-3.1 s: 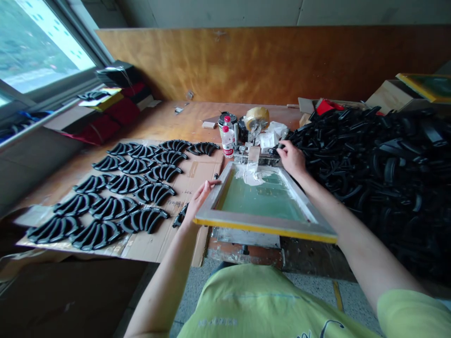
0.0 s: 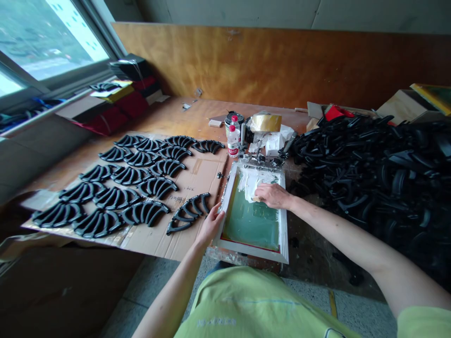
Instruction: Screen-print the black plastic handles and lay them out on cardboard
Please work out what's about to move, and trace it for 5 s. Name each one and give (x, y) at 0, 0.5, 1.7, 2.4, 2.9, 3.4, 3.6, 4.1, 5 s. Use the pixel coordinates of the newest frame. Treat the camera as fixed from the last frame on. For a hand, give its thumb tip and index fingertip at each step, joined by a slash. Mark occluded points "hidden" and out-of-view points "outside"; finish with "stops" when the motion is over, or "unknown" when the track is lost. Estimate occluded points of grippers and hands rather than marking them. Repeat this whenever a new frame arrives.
screen-printing frame with yellow edge: (254, 210) (256, 212) (263, 161) stops
small wooden squeegee: (259, 193) (257, 174) hidden hidden hidden hidden hidden (262, 152) (262, 152)
bunch of black plastic handles: (192, 208) (192, 208) (192, 208) (186, 211) (186, 209) (185, 208) (185, 206) (195, 162) (203, 161)
curved black plastic handle: (178, 226) (178, 226) (178, 226) (171, 228) (174, 222) (172, 222) (173, 220) (186, 166) (193, 162)
curved black plastic handle: hidden hidden (196, 229) (167, 242) (167, 243) (167, 243) (167, 243) (167, 243) (175, 240)
left hand: (224, 211)/(222, 204) (224, 210)/(220, 202) (190, 227)/(206, 231) (186, 225)/(183, 225) (187, 221)/(185, 222) (190, 222)/(184, 218) (192, 218)/(187, 215) (198, 171)/(197, 170) (189, 235)/(189, 234)
right hand: (258, 195)/(258, 198) (255, 181)/(251, 173) (206, 228)/(206, 225) (197, 215)/(199, 208) (197, 214)/(202, 209) (197, 216)/(194, 207) (196, 216)/(194, 213) (201, 172)/(202, 170) unknown

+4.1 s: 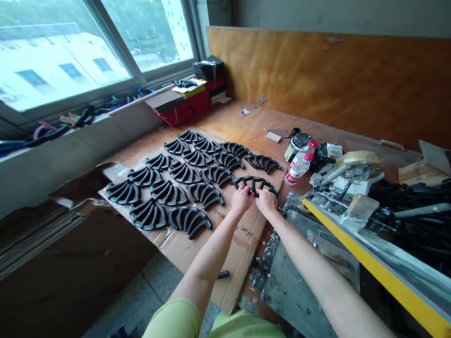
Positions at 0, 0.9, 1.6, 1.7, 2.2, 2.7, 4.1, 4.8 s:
screen-printing frame with yellow edge: (373, 252) (373, 252) (373, 252) (373, 252) (373, 252) (367, 319) (334, 296) outside
small wooden squeegee: (362, 208) (362, 208) (362, 208) (362, 208) (362, 208) (362, 208) (366, 284) (424, 250)
curved black plastic handle: (223, 274) (213, 269) (239, 257) (240, 260) (245, 269) stops
curved black plastic handle: hidden hidden (411, 305) (413, 303) (333, 263) hidden hidden (335, 263)
left hand: (253, 195)/(251, 191) (228, 271)/(225, 265) (240, 273)/(236, 257) (243, 276)/(239, 262) (293, 263)/(284, 242) (318, 286)/(308, 265) (291, 277)/(281, 254) (345, 237)/(339, 222)

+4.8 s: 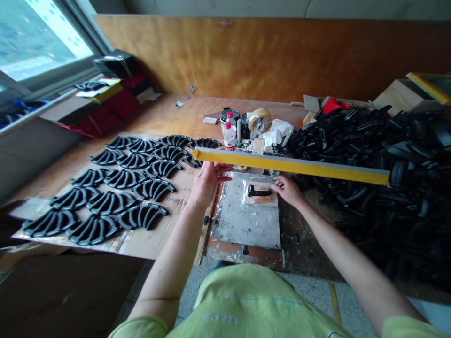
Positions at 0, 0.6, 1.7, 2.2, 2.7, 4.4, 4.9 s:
screen-printing frame with yellow edge: (278, 164) (277, 167) (277, 167) (277, 167) (261, 203) (277, 169) (275, 166)
curved black plastic handle: (258, 192) (256, 191) hidden (192, 225) stops
curved black plastic handle: hidden hidden (301, 193) (254, 192) hidden (258, 193) (196, 217)
left hand: (211, 156)/(223, 154) (254, 215)/(258, 218) unknown
right hand: (275, 185)/(275, 178) (266, 194)/(260, 193) (298, 197)/(302, 191) (262, 194)/(254, 193) (291, 181)/(283, 180) (274, 188)/(274, 182) (276, 187)/(270, 187)

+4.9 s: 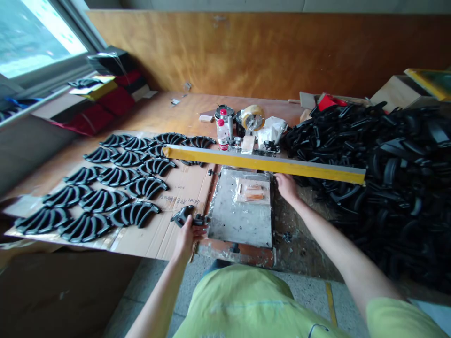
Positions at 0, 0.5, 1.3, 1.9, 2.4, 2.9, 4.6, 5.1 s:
screen-printing frame with yellow edge: (259, 163) (259, 163) (248, 204) (246, 207) (245, 208) (264, 158) stops
small wooden squeegee: (248, 144) (248, 144) (248, 144) (242, 193) (240, 179) (247, 142) stops
curved black plastic handle: (185, 215) (175, 224) stops
curved black plastic handle: hidden (289, 181) hidden hidden hidden (250, 190) (173, 232) (169, 233)
curved black plastic handle: hidden hidden hidden hidden hidden hidden (297, 188) (246, 190)
left hand: (193, 217)/(204, 225) (179, 219)/(179, 234) (197, 186)/(210, 187) (213, 208)/(213, 201) (212, 207)/(212, 200) (192, 154)/(207, 153) (182, 210)/(179, 221) (194, 159)/(199, 166)
right hand: (267, 185)/(261, 185) (283, 181)/(284, 181) (277, 178)/(272, 179) (252, 189)/(250, 193) (247, 183)/(242, 178) (275, 174)/(275, 169) (293, 185)/(299, 186) (250, 194)/(248, 191)

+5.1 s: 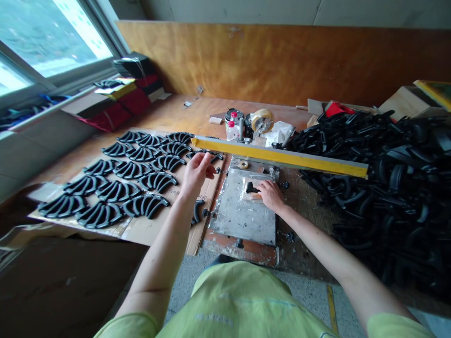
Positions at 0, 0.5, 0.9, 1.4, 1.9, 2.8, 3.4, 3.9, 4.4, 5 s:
screen-printing frame with yellow edge: (271, 156) (255, 204) (251, 205) (251, 206) (253, 205) (268, 158) stops
small wooden squeegee: (259, 141) (259, 141) (254, 167) (252, 183) (258, 148) stops
curved black plastic handle: (198, 208) (198, 208) (198, 208) (198, 208) (198, 208) (198, 208) (198, 208) (198, 208) (195, 208) (207, 186)
curved black plastic handle: (191, 212) (191, 212) (191, 212) (191, 212) (191, 212) (191, 212) (191, 212) (191, 212) (187, 212) (200, 187)
curved black plastic handle: (184, 216) (184, 216) (184, 216) (184, 216) (184, 216) (184, 216) (184, 216) (184, 216) (179, 218) (192, 189)
curved black plastic handle: (178, 224) (174, 223) (174, 223) (174, 223) (174, 223) (174, 223) (174, 223) (174, 223) (172, 225) (183, 191)
curved black plastic handle: (253, 189) hidden hidden hidden hidden (227, 211) (168, 233) (167, 234) (162, 233) (169, 194)
curved black plastic handle: hidden hidden hidden hidden hidden hidden (310, 180) (253, 188) stops
left hand: (211, 153)/(213, 161) (212, 189)/(219, 190) (221, 204)/(220, 198) (221, 204)/(221, 199) (216, 193)/(219, 189) (222, 212)/(229, 215) (175, 229)/(178, 236) (173, 234)/(176, 239) (174, 234)/(168, 235) (190, 199)/(188, 201)
right hand: (257, 193)/(254, 189) (289, 181)/(286, 182) (253, 170)/(252, 168) (258, 184)/(254, 186) (263, 158)/(264, 144) (242, 211)/(240, 213) (308, 180)/(308, 182) (257, 191)/(252, 190) (192, 220)/(193, 214) (201, 196)/(203, 195)

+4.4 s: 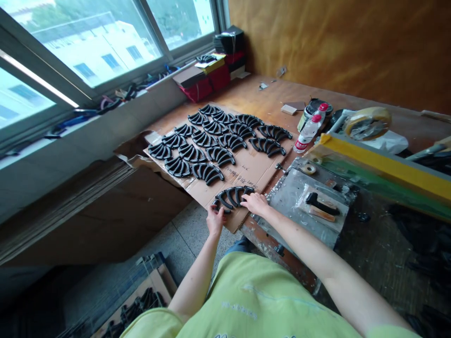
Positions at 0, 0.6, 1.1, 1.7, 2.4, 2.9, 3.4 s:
screen-printing frame with yellow edge: (388, 174) (388, 174) (388, 174) (388, 174) (388, 174) (317, 222) (306, 219)
small wooden squeegee: (349, 159) (349, 159) (349, 159) (349, 159) (349, 159) (349, 159) (340, 186)
curved black plastic handle: (246, 193) (262, 177) (268, 163) (269, 163) (273, 164) (279, 165) (279, 165)
curved black plastic handle: (238, 194) (255, 175) (261, 160) (262, 158) (267, 160) (272, 163) (272, 163)
curved black plastic handle: (231, 196) (248, 175) (254, 158) (256, 157) (261, 159) (266, 161) (266, 161)
curved black plastic handle: (225, 200) (241, 174) (248, 155) (250, 153) (255, 156) (260, 160) (260, 160)
curved black plastic handle: (218, 205) (232, 173) (242, 150) (243, 148) (248, 153) (254, 159) (254, 159)
left hand: (223, 208)/(217, 206) (243, 184)/(240, 184) (245, 163)/(245, 163) (244, 157)/(244, 159) (274, 154)/(275, 154) (290, 192)/(287, 188) (280, 202)/(277, 194)
right hand: (241, 204)/(242, 198) (254, 184)/(255, 184) (256, 170)/(259, 168) (257, 168)/(259, 165) (303, 205)/(304, 193) (383, 201)/(386, 191) (338, 188)/(336, 186)

